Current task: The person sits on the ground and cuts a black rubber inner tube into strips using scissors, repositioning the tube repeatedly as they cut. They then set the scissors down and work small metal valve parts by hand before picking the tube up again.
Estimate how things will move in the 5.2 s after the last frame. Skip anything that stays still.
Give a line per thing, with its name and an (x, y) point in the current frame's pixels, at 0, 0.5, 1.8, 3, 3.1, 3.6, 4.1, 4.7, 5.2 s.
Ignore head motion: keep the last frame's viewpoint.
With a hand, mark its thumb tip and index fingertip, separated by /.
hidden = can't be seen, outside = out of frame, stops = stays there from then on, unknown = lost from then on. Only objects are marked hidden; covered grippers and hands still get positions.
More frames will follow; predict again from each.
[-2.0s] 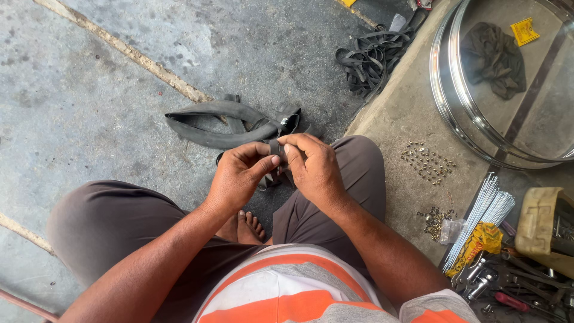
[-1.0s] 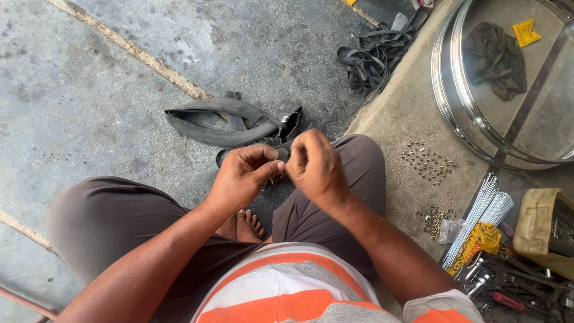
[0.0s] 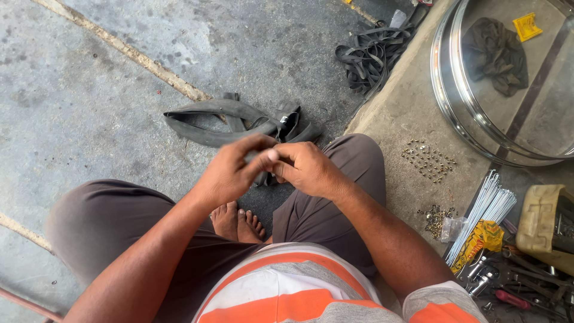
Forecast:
narrow black rubber strip: (274, 146) (241, 143) (192, 128) (267, 127) (267, 128) (270, 123) (262, 116) (340, 60) hidden
black rubber inner tube: (274, 133) (284, 150) (275, 138) stops
left hand: (272, 151)/(269, 142) (214, 141)/(207, 146) (55, 115)/(40, 116) (198, 130)/(195, 144) (177, 128)/(179, 143) (166, 118)/(165, 130) (283, 111)/(281, 120) (228, 90)/(228, 78) (268, 144)/(263, 136)
right hand: (268, 163)/(271, 168) (311, 151)/(312, 153) (385, 113)/(390, 119) (348, 138)/(351, 144) (371, 137)/(368, 145) (389, 134)/(383, 145) (258, 165)/(267, 115) (334, 72)/(333, 67) unknown

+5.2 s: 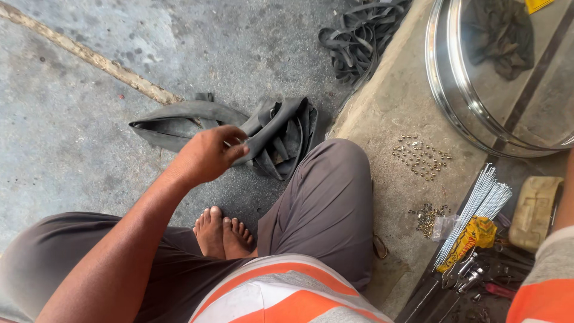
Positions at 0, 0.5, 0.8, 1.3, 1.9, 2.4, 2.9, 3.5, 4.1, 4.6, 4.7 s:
black rubber inner tube: (265, 135) (267, 135) (274, 128) (264, 119) (245, 114) (283, 103) (265, 120) (273, 113) (294, 115) (301, 108) (304, 113)
left hand: (247, 149)/(243, 138) (260, 160)/(257, 147) (270, 160)/(267, 145) (287, 152)/(276, 130) (236, 98)/(243, 84) (279, 144)/(286, 132) (246, 107)/(261, 108) (236, 104)/(263, 93) (279, 156)/(286, 159) (262, 178)/(259, 173) (259, 184)/(253, 181)

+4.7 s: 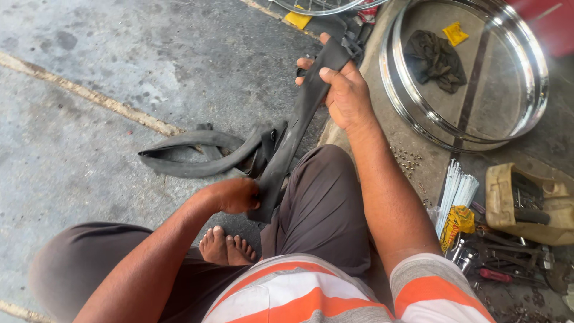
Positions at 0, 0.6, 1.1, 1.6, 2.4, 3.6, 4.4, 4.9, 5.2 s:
black rubber inner tube: (292, 135) (275, 144) (240, 144) (260, 127) (242, 142) (273, 148) (284, 145) (299, 125) (294, 118)
left hand: (258, 205)/(251, 204) (250, 190)/(253, 190) (222, 122)/(233, 122) (244, 129)/(272, 130) (227, 125)/(235, 114) (263, 151)/(265, 134) (269, 139)/(273, 140) (301, 159)/(300, 150) (296, 183)/(299, 184)
right hand: (324, 72)/(323, 36) (292, 40)/(288, 29) (254, 169)/(247, 162) (268, 115)/(255, 92) (264, 155)/(251, 161) (282, 153)/(273, 128) (296, 147)/(288, 122) (310, 110)/(303, 91) (310, 57)/(302, 41)

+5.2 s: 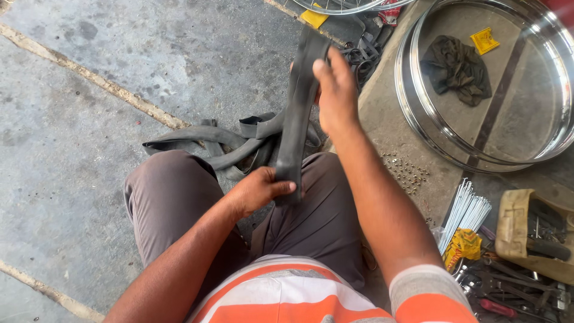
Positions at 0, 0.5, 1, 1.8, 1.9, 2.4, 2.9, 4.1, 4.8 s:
black rubber inner tube: (296, 121) (283, 139) (292, 135) (284, 128) (279, 124) (268, 116) (282, 113) (293, 123) (270, 124)
brass-handled scissors: hidden hidden hidden hidden hidden (353, 249) (354, 242) (304, 170) (353, 207)
left hand: (294, 187)/(297, 188) (270, 122)/(276, 115) (290, 127)/(295, 122) (280, 117)/(285, 115) (276, 112)/(281, 108) (260, 112)/(259, 106) (275, 105)/(277, 101) (293, 123)/(296, 118) (246, 101)/(246, 106)
right hand: (315, 60)/(309, 43) (302, 122)/(281, 133) (294, 138)/(291, 131) (326, 149)/(324, 146) (347, 161)/(346, 158) (362, 264)/(361, 250) (362, 256)/(365, 249) (288, 197)/(297, 190) (331, 219)/(355, 224)

